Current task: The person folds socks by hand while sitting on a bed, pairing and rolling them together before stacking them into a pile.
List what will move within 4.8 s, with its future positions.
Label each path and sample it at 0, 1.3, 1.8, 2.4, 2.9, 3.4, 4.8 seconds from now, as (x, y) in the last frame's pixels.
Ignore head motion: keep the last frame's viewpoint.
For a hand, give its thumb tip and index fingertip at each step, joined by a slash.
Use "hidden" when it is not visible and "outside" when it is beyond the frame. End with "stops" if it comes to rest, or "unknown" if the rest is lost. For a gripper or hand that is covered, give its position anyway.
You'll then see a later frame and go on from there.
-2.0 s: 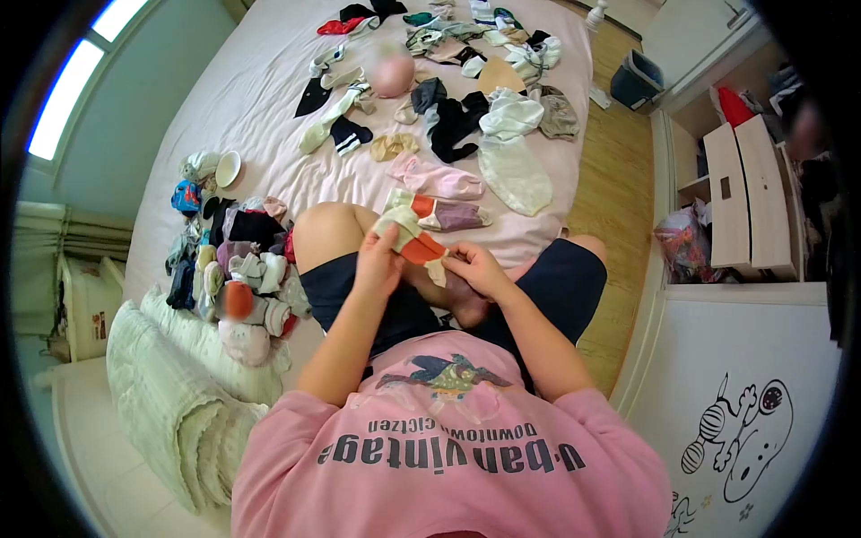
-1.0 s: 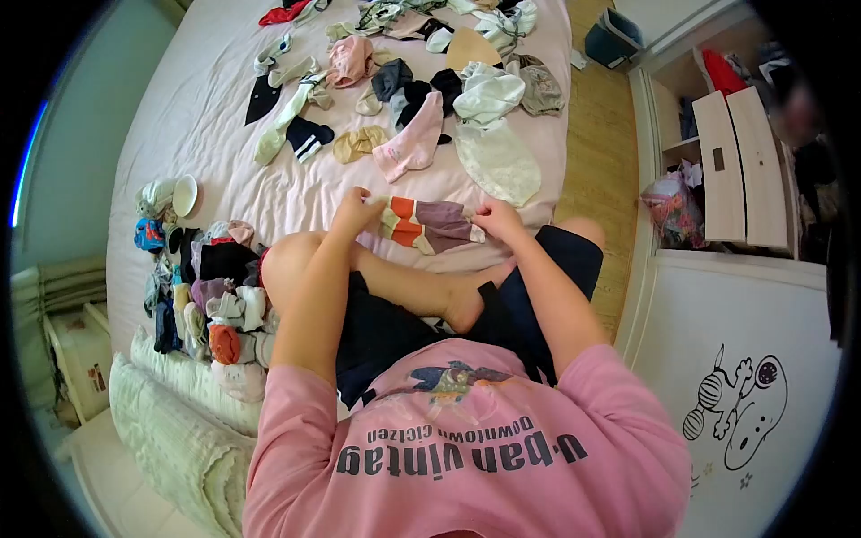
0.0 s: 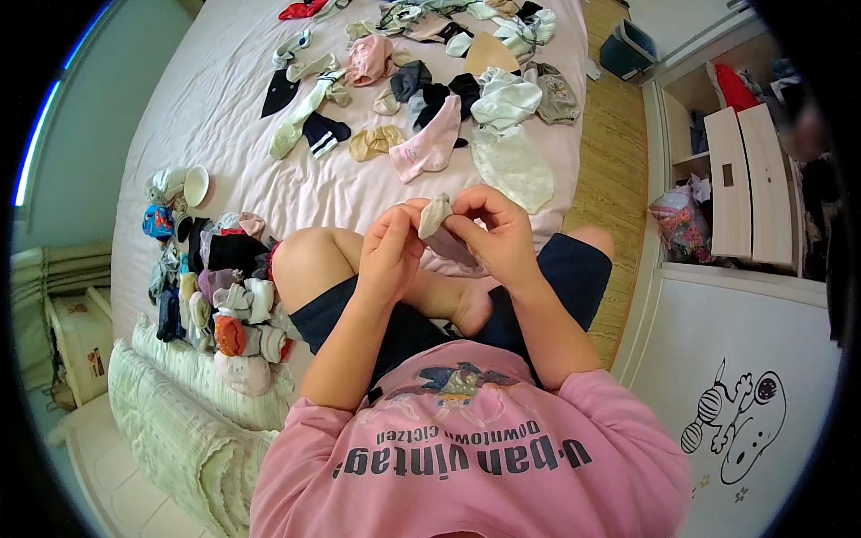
purple, orange and cream sock: (448, 238) (442, 247) (432, 275) (452, 265) (489, 251) (424, 185) (418, 191)
left hand: (419, 216)/(422, 206) (405, 235)/(406, 228) (405, 228)/(416, 232) (432, 294)/(437, 283) (463, 253)/(488, 250) (373, 177)/(366, 181) (363, 178)/(352, 175)
right hand: (449, 222)/(453, 211) (484, 236)/(491, 225) (463, 249)/(460, 242) (484, 235)/(481, 238) (537, 229)/(547, 217) (488, 182)/(496, 170) (468, 176)/(473, 182)

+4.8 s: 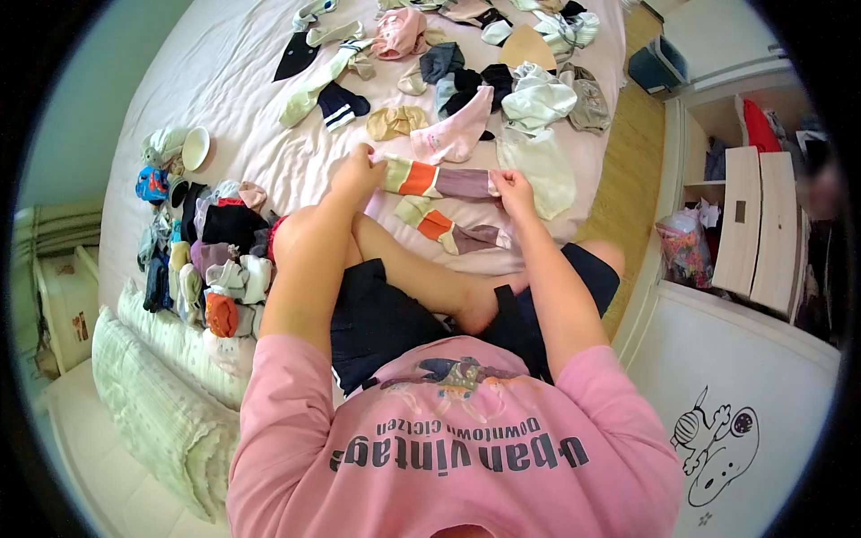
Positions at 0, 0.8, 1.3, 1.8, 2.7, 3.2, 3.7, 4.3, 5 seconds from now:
purple, orange and cream sock: (448, 231) (449, 223) (460, 251) (491, 284) (495, 281) (450, 238) (464, 219) (455, 194) (455, 194)
left hand: (380, 160)/(368, 155) (338, 194)/(339, 199) (398, 239)/(402, 214) (478, 257)/(471, 227) (487, 287)/(482, 274) (377, 200)/(387, 194) (382, 178)/(387, 181) (424, 195)/(428, 188) (461, 249)/(468, 202)
right hand: (491, 173)/(494, 179) (544, 222)/(536, 227) (512, 236)/(508, 229) (497, 256)/(496, 255) (543, 238)/(539, 234) (543, 239)/(538, 239) (548, 206)/(542, 204) (543, 168)/(533, 167) (519, 188)/(519, 191)

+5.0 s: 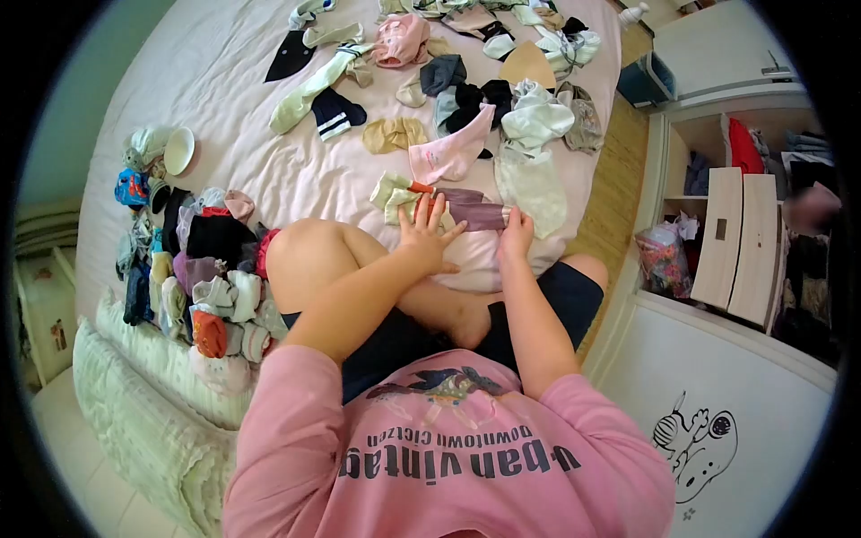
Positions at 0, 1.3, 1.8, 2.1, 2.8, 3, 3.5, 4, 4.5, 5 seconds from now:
purple, orange and cream sock: (451, 213) (554, 303) (526, 321) (526, 319) (534, 298) (533, 297) (516, 281) (530, 279) (511, 260) (508, 256)
purple, orange and cream sock: (441, 194) (523, 254) (516, 313) (517, 310) (532, 293) (527, 299) (510, 276) (523, 264) (503, 244) (501, 243)
left hand: (458, 268)/(465, 221) (541, 280)/(546, 259) (525, 263)/(544, 265) (536, 284)/(544, 260) (537, 296)/(544, 283) (519, 257)/(552, 269) (519, 288)/(523, 268) (483, 265)/(529, 262) (501, 271)/(501, 246) (493, 264)/(487, 245)
right hand: (513, 206)/(511, 209) (564, 284)/(558, 252) (568, 284)/(559, 288) (561, 285)/(549, 282) (569, 261)/(570, 238) (573, 274)/(566, 267) (540, 283)/(554, 268) (561, 264)/(573, 263) (510, 306)/(530, 288) (519, 285)/(528, 274)

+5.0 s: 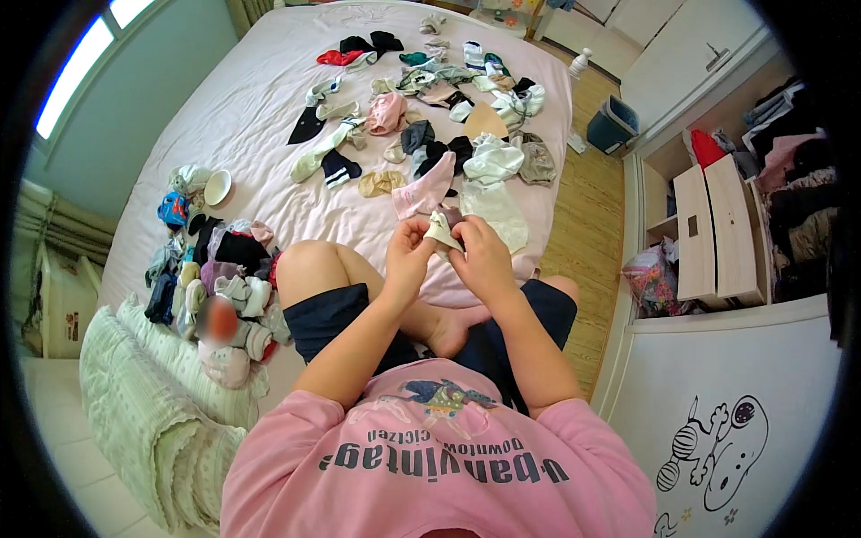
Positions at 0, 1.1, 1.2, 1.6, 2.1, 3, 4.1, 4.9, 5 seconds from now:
purple, orange and cream sock: (444, 226) (428, 249) (419, 256) (335, 267) (175, 308) hidden (196, 301) stops
purple, orange and cream sock: (447, 229) (430, 250) (422, 257) (338, 266) (177, 308) hidden (197, 302) stops
light pink sock: (425, 190) (425, 190) (425, 190) (425, 190) (425, 190) (425, 190) (425, 190) (372, 176) (374, 178)
black sock: (448, 151) (448, 151) (448, 151) (448, 151) (448, 151) (448, 151) (448, 151) (436, 168) (437, 168)
left hand: (434, 235)/(431, 223) (412, 222)/(429, 225) (416, 248)/(420, 242) (316, 271)/(323, 257) (180, 320)/(172, 313) (203, 272)/(183, 261) (396, 239)/(392, 241) (348, 179)/(347, 186) (351, 184)/(352, 186)
right hand: (456, 248)/(460, 236) (445, 250)/(435, 239) (441, 255)/(436, 247) (386, 236)/(382, 228) (363, 267)/(358, 264) (374, 283)/(372, 266) (423, 189)/(417, 175) (382, 187)/(384, 165) (394, 178)/(396, 158)

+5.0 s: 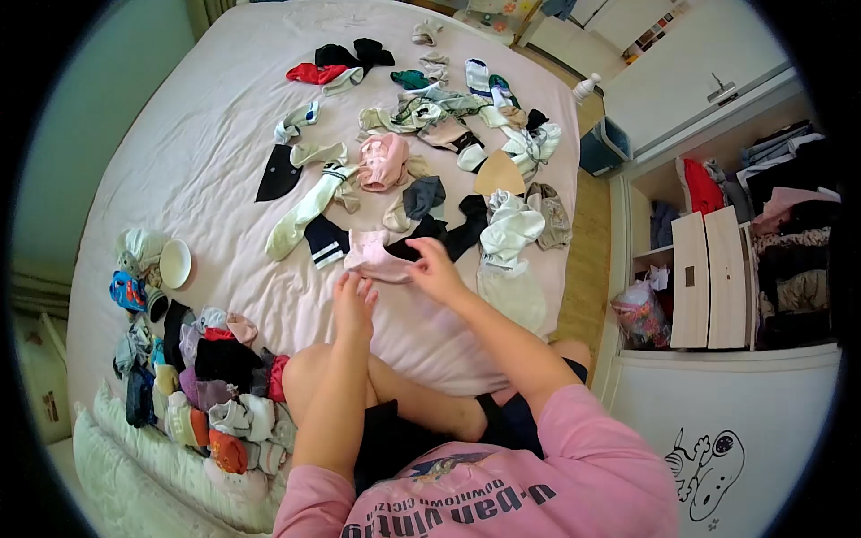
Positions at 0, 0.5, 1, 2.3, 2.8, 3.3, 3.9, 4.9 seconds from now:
light pink sock: (375, 256) (356, 262) (354, 256) (354, 263) stops
black sock: (448, 237) (423, 244) (413, 249) stops
pink and black fingerless glove: (447, 134) (447, 134) (440, 133) hidden (485, 176) (452, 175) (497, 248) (512, 332)
pink and black fingerless glove: hidden hidden hidden (429, 151) hidden hidden (495, 272) (461, 362)
green patterned ribbon scarf: (424, 112) (424, 112) (424, 112) (448, 76) (429, 130) (429, 130) (472, 217) (461, 253)
left hand: (353, 275)/(350, 271) (368, 276)/(377, 275) (354, 272)/(351, 271) (363, 270)/(363, 266) (362, 272)/(362, 268) (361, 271)/(362, 268) (361, 285)/(347, 278) (445, 369)/(442, 358)
right hand: (409, 270)/(410, 242) (377, 295)/(374, 280) (450, 138)/(459, 120) (480, 63)/(475, 62) (489, 147)/(486, 151) (463, 155)/(452, 158) (531, 227)/(508, 221) (524, 340)/(521, 332)

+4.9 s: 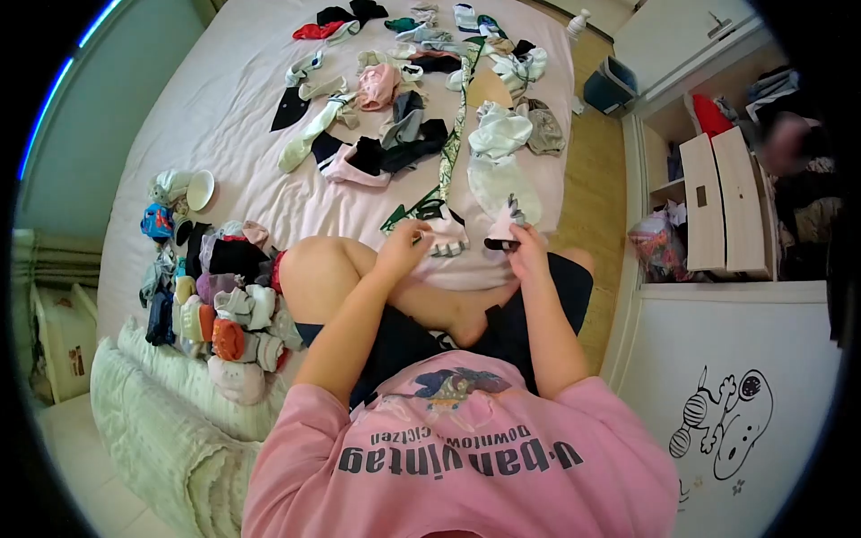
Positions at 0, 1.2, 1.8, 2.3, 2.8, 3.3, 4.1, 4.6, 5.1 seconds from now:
pink and black fingerless glove: (506, 226) (454, 243) (438, 253) (437, 256) (383, 253) (164, 263) (141, 254) hidden hidden
pink and black fingerless glove: (441, 231) (436, 248) (432, 269) (438, 277) (388, 276) (171, 266) (141, 258) hidden hidden
left hand: (431, 246)/(428, 237) (432, 225)/(443, 228) (410, 242)/(436, 238) (412, 252)/(426, 244) (357, 260)/(362, 246) (159, 286)/(160, 274) (149, 268)/(146, 270) (363, 241)/(366, 229) (408, 249)/(403, 235)
right hand: (513, 225)/(511, 219) (464, 237)/(465, 226) (451, 239)/(457, 231) (461, 248)/(456, 241) (411, 231)/(404, 229) (351, 238)/(347, 239) (371, 225)/(369, 228) (394, 253)/(389, 248) (435, 157)/(438, 151)

